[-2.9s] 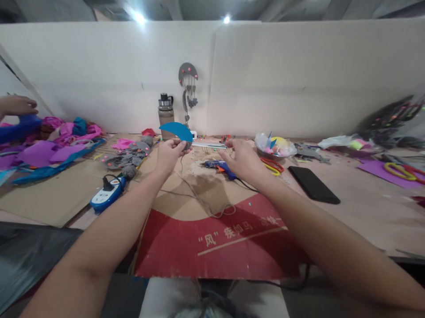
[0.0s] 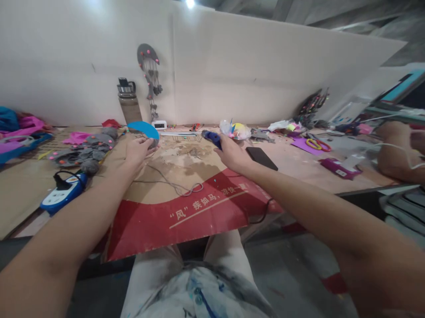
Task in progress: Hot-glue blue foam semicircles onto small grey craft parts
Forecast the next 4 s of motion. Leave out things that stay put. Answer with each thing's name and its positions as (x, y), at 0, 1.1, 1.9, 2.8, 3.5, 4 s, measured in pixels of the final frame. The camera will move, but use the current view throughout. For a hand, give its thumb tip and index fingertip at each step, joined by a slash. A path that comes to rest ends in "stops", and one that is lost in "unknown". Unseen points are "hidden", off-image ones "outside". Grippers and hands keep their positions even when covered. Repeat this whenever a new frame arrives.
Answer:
blue foam crescent with grey piece and string: (145, 129) (141, 126) (138, 128) (141, 128) (155, 132) (159, 134)
blue hot glue gun with black cord: (213, 139) (194, 158) (194, 158) (189, 150) (186, 144) (185, 146)
left hand: (153, 139)/(154, 141) (151, 137)/(152, 139) (147, 137)/(147, 140) (150, 137)/(149, 140) (162, 142)/(160, 147) (165, 146)/(165, 150)
right hand: (215, 152)/(213, 143) (178, 192)/(178, 197) (126, 202)/(129, 198) unknown

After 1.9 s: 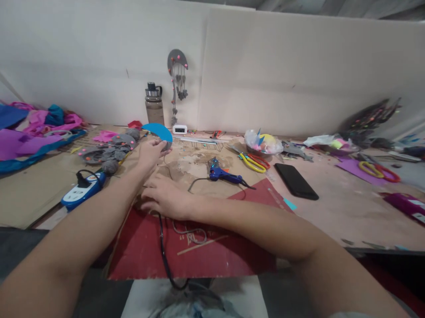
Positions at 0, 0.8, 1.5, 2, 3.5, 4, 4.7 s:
blue foam crescent with grey piece and string: (159, 131) (163, 131) (175, 137) (179, 139) (183, 139) stops
blue hot glue gun with black cord: (218, 172) (212, 161) (207, 154) (206, 155) stops
left hand: (167, 141)/(167, 144) (170, 142)/(169, 145) (181, 148)/(179, 152) (184, 152)/(183, 157) (185, 155)/(185, 158) stops

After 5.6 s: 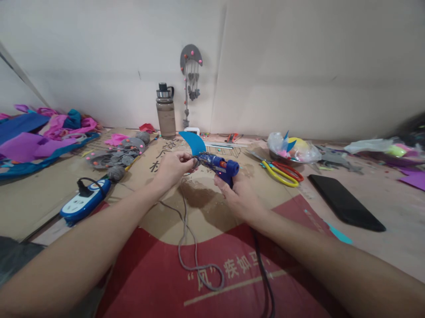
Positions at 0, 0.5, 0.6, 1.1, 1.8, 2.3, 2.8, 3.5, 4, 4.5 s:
blue foam crescent with grey piece and string: (195, 143) (194, 142) (194, 142) (193, 140) (189, 137) (187, 135) (200, 143) stops
left hand: (197, 161)/(196, 166) (197, 160)/(197, 167) (198, 160)/(197, 167) (197, 158)/(196, 164) (197, 153)/(193, 159) (196, 150)/(193, 155) (200, 157)/(199, 159) (211, 157)/(207, 160) (209, 157)/(205, 160) (206, 157)/(206, 160)
right hand: (216, 176)/(215, 173) (217, 176)/(214, 171) (217, 176)/(215, 171) (217, 176)/(216, 173) (218, 175)/(217, 173) (221, 170)/(225, 179) (213, 168)/(216, 163) (217, 157)/(221, 165) (217, 159)/(218, 165) (218, 161)/(219, 165)

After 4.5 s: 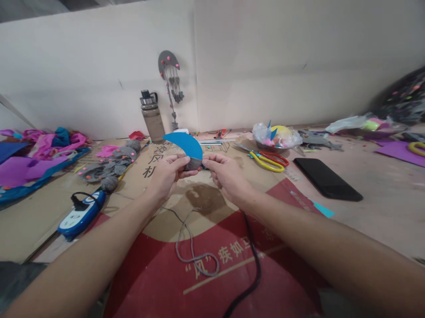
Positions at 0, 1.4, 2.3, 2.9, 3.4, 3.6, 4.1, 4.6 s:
blue foam crescent with grey piece and string: (187, 145) (203, 149) (184, 140) (182, 142) (187, 148) (188, 151) (183, 154) (183, 153)
blue hot glue gun with black cord: (204, 166) (204, 166) (204, 166) (219, 163) (227, 131) (214, 144) (208, 152) (207, 153)
left hand: (191, 157)/(192, 160) (193, 159)/(188, 162) (175, 148)/(176, 152) (173, 149)/(174, 152) (179, 154)/(180, 156) (182, 155)/(182, 159) (187, 157)/(186, 160) (188, 157)/(187, 161)
right hand: (203, 159)/(205, 163) (201, 163)/(196, 164) (205, 167)/(210, 178) (225, 169)/(231, 173) (224, 150)/(224, 138) (214, 161)/(213, 147) (211, 168)/(208, 158) (210, 168)/(208, 160)

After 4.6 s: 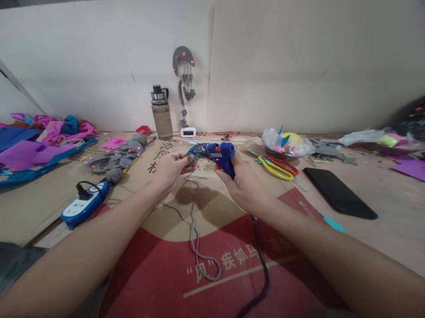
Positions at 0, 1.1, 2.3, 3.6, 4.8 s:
blue foam crescent with grey piece and string: (191, 151) (193, 146) (200, 145) (214, 148) (221, 153)
blue hot glue gun with black cord: (218, 153) (218, 153) (217, 166) hidden hidden
left hand: (197, 155)/(195, 160) (192, 153)/(190, 156) (191, 151)/(191, 153) (203, 154)/(202, 158) (203, 157)/(204, 163)
right hand: (219, 168)/(217, 161) (219, 169)/(216, 157) (218, 167)/(224, 172) (213, 156)/(212, 162) (210, 161)/(215, 166)

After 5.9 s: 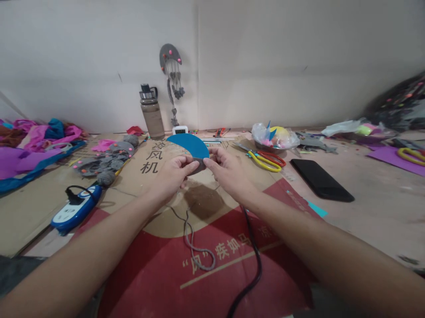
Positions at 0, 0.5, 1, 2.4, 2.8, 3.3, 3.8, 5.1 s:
blue foam crescent with grey piece and string: (192, 146) (191, 147) (190, 146) (196, 150) (207, 146) (208, 146) (206, 146) (206, 139)
left hand: (201, 162)/(200, 165) (199, 161)/(195, 165) (197, 160)/(191, 162) (200, 161)/(197, 160) (205, 162)/(201, 159) (198, 159)/(194, 159) (199, 159)/(194, 158) (192, 153)/(199, 155)
right hand: (204, 159)/(202, 155) (205, 159)/(208, 165) (206, 161)/(208, 156) (199, 160)/(207, 149) (203, 157)/(211, 148) (208, 155)/(219, 149) (209, 154)/(221, 145) (208, 153)/(225, 148)

